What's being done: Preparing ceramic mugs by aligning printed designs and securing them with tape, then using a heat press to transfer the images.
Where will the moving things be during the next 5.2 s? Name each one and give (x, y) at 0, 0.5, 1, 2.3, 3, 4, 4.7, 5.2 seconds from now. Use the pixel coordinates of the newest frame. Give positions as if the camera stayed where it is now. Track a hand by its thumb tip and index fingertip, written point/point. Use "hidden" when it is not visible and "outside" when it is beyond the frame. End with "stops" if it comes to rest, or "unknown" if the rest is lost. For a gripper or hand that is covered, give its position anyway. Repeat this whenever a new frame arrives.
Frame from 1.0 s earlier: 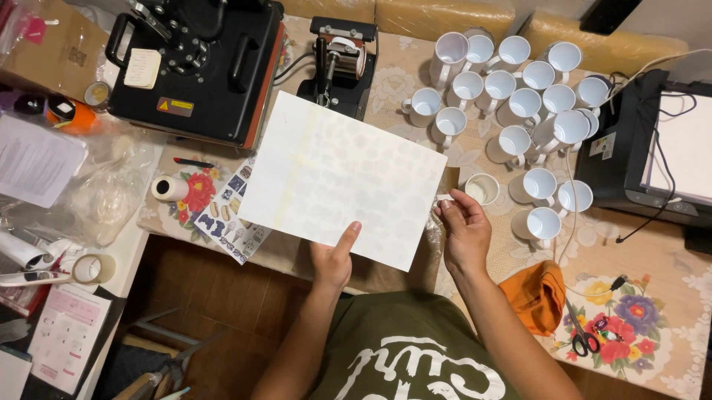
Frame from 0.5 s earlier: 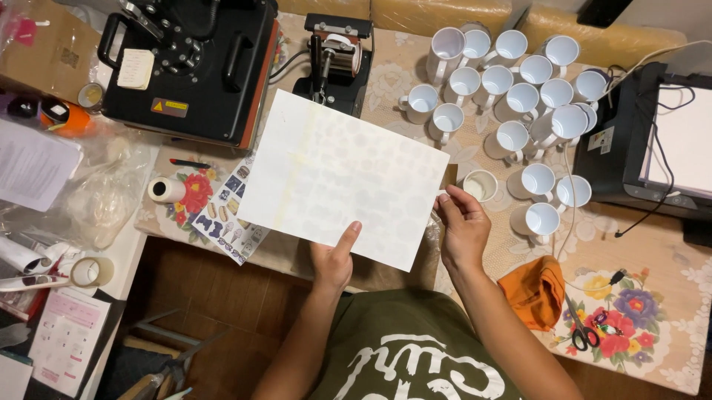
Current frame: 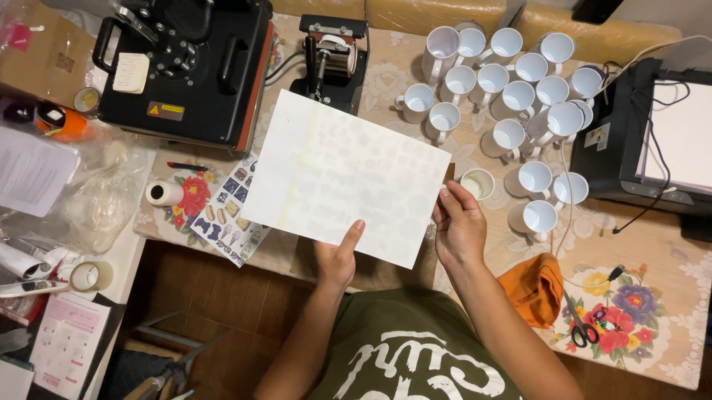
white transfer paper sheet: (346, 179) (350, 177) (357, 177) (361, 176) (363, 174) (375, 175) (384, 168) (384, 172)
small piece of tape: (444, 187) (449, 188) (456, 192) (458, 201) hidden hidden hidden hidden
left hand: (361, 225)/(335, 199) (363, 224)/(337, 197) (367, 224)/(340, 197) (368, 227)/(346, 198) (371, 227)/(352, 202) (381, 228)/(369, 207) (341, 201)/(347, 185) (336, 209)/(341, 192)
right hand: (445, 191)/(451, 184) (451, 191)/(458, 187) (448, 192)/(463, 186) (460, 206)/(464, 188) (457, 205)/(466, 188) (461, 205)/(472, 193) (465, 202)/(473, 191) (458, 205)/(468, 194)

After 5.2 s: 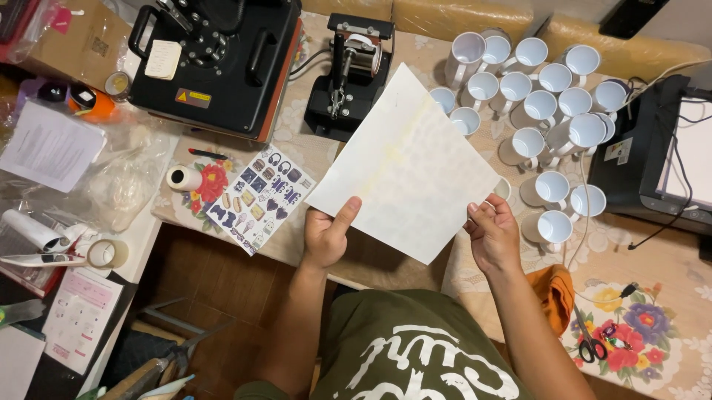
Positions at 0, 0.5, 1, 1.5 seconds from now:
white transfer paper sheet: (404, 167) (404, 164) (395, 179) (369, 202)
left hand: (357, 197)/(363, 181) (329, 195)/(335, 173) (322, 210)/(324, 192) (327, 220)/(326, 216)
right hand: (473, 206)/(485, 196) (481, 195)/(495, 185) (476, 177)/(488, 163) (435, 226)/(440, 210)

